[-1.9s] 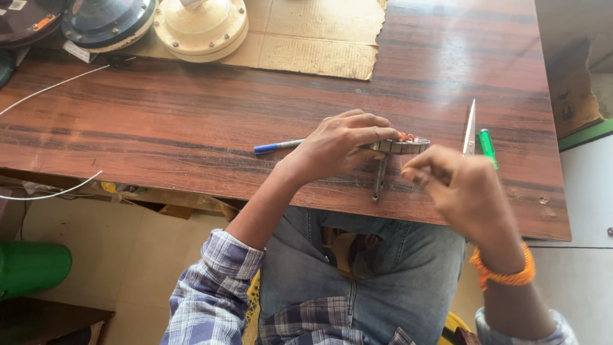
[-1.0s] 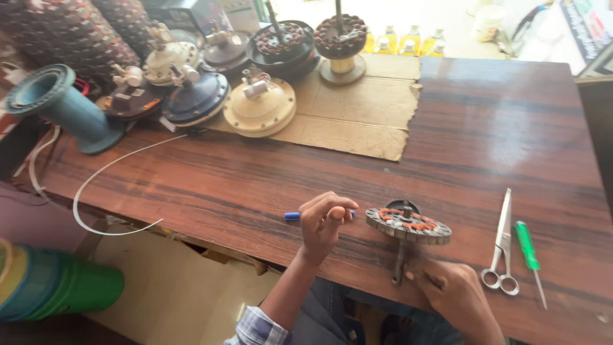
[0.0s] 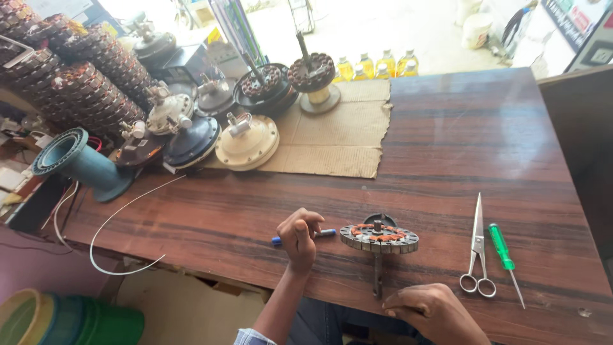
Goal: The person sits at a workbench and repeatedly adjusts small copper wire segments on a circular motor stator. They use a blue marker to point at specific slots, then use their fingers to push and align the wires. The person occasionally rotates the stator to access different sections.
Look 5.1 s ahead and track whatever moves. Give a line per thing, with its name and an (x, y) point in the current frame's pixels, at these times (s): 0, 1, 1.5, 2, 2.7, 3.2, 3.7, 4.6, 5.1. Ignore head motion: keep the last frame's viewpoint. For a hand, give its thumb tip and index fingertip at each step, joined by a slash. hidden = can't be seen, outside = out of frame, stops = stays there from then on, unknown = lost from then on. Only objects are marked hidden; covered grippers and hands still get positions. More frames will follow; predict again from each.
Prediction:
thin copper wire strand: hidden hidden hidden hidden (359, 225) (355, 225) (409, 281) (398, 219) (442, 207)
left hand: (299, 220)/(321, 221) (311, 223)/(336, 224) (339, 210)/(343, 223) (338, 207)/(342, 221) (354, 219)/(356, 220) (345, 220)/(348, 222) (385, 274)/(397, 263) (399, 256)/(402, 251) (396, 257)/(389, 224)
right hand: (391, 314)/(386, 304) (405, 310)/(399, 303) (415, 301)/(410, 291) (411, 303)/(421, 297) (475, 266)/(471, 276) (386, 264)/(398, 260) (421, 286)/(416, 290) (405, 210)/(404, 207) (450, 201)/(452, 199)

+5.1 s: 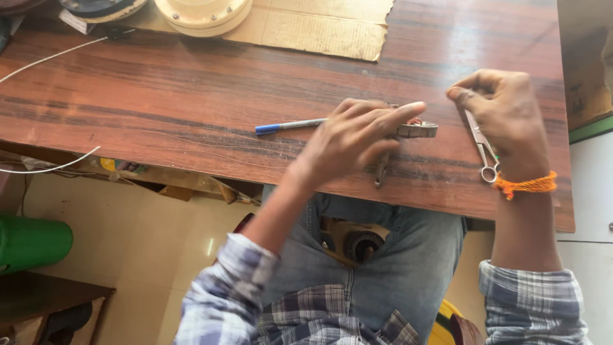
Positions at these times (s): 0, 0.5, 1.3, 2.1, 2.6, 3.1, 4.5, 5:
thin copper wire strand: (441, 100) (411, 143) (398, 164) (432, 110) (418, 144) (395, 169) (425, 125) (390, 164)
left hand: (397, 147)/(413, 106) (384, 144)/(412, 85) (381, 163)/(382, 156) (387, 141)/(396, 121) (386, 140)/(408, 89) (378, 156)/(398, 150) (388, 142)/(404, 102) (386, 147)/(410, 129)
right hand: (452, 93)/(452, 91) (429, 158)/(424, 151) (411, 168)/(408, 160) (440, 102)/(443, 102) (432, 152)/(426, 146) (402, 181)/(398, 174) (439, 122)/(437, 119) (394, 173)/(392, 170)

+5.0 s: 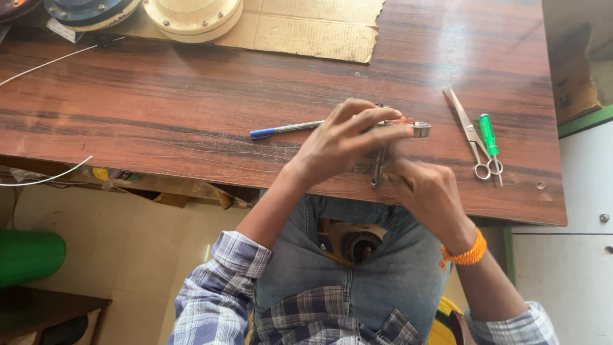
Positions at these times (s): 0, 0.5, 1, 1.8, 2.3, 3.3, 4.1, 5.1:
thin copper wire strand: (385, 165) (390, 129) (416, 114) (386, 166) (385, 134) (435, 110) (386, 187) (408, 102)
left hand: (380, 148)/(404, 129) (380, 150)/(374, 149) (382, 146)/(384, 127) (381, 144)/(406, 124) (381, 152)/(375, 151) (387, 141)/(403, 92) (384, 163)/(391, 154) (386, 146)/(384, 127)
right hand: (390, 173)/(388, 171) (402, 124)/(402, 120) (425, 106)/(425, 105) (391, 173)/(387, 169) (395, 130)/(397, 128) (442, 108)/(444, 104) (394, 192)/(394, 188) (418, 91)/(423, 87)

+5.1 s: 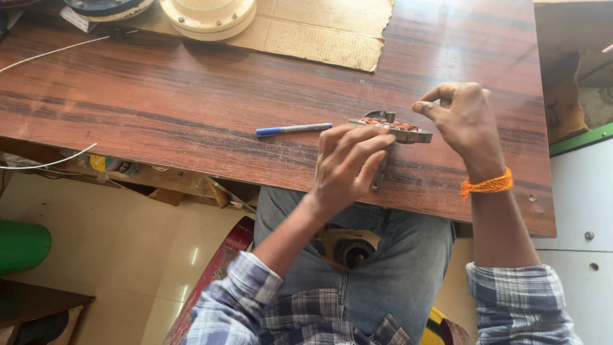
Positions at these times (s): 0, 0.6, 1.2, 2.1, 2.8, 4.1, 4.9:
thin copper wire strand: (409, 112) (407, 159) (394, 189) (427, 118) (389, 171) (428, 123) (429, 109)
left hand: (387, 151)/(387, 133) (386, 146)/(402, 105) (379, 166)/(382, 160) (392, 149)/(402, 122) (386, 145)/(411, 125) (392, 151)/(395, 131) (395, 157)/(426, 113)
right hand: (419, 103)/(423, 99) (418, 161)/(414, 155) (405, 194)/(407, 188) (436, 113)/(439, 111) (392, 178)/(391, 174) (439, 117)/(440, 115) (435, 103)/(436, 105)

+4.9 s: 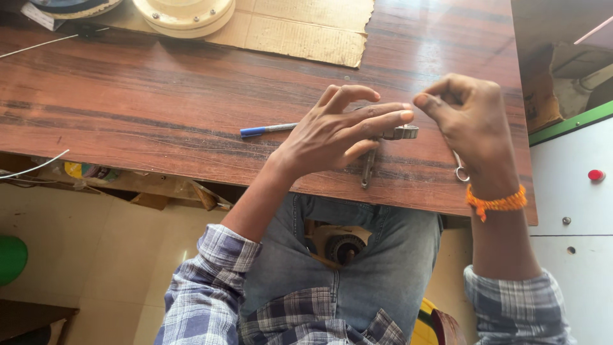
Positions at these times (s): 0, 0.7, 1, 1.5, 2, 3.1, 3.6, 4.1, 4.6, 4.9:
thin copper wire strand: (412, 104) (412, 107) (397, 143) (374, 181) (380, 192) (406, 109) (403, 141) (378, 175) (369, 181) (378, 123)
left hand: (380, 154)/(409, 109) (383, 142)/(404, 79) (374, 96)/(395, 101) (374, 160)/(383, 140) (371, 179)/(377, 165) (374, 140)/(365, 120) (373, 147)/(390, 105) (368, 153)/(393, 131) (370, 174)/(372, 160) (366, 147)/(366, 146)
right hand: (418, 98)/(419, 100) (418, 101)/(423, 105) (406, 147)/(406, 140) (380, 190)/(376, 187) (394, 201)/(391, 191) (417, 103)/(421, 100) (415, 144)/(413, 140) (383, 187)/(381, 183) (376, 193)/(378, 183) (386, 115)/(387, 112)

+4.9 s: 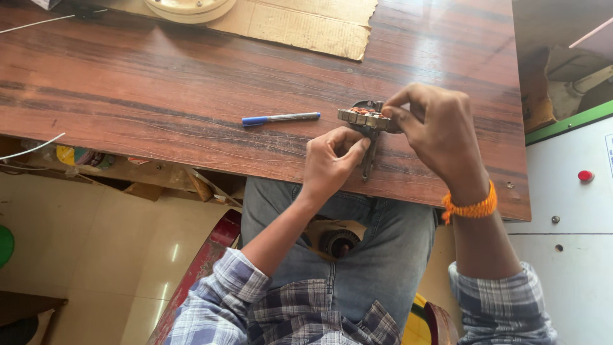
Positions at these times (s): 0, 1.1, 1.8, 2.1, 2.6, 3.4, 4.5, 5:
thin copper wire strand: (379, 117) (425, 108) (388, 133) (377, 156) (385, 131) (407, 104) (389, 175) (377, 107)
left hand: (367, 141)/(366, 140) (373, 136)/(394, 79) (376, 134)/(388, 110) (374, 145)/(396, 115) (365, 144)/(361, 142) (381, 137)/(397, 96) (374, 159)/(374, 152) (374, 137)/(372, 140)
right hand: (389, 109)/(389, 106) (434, 103)/(437, 99) (403, 143)/(395, 136) (379, 163)/(377, 160) (399, 125)/(403, 123) (415, 99)/(416, 94) (401, 181)/(401, 174) (384, 95)/(384, 93)

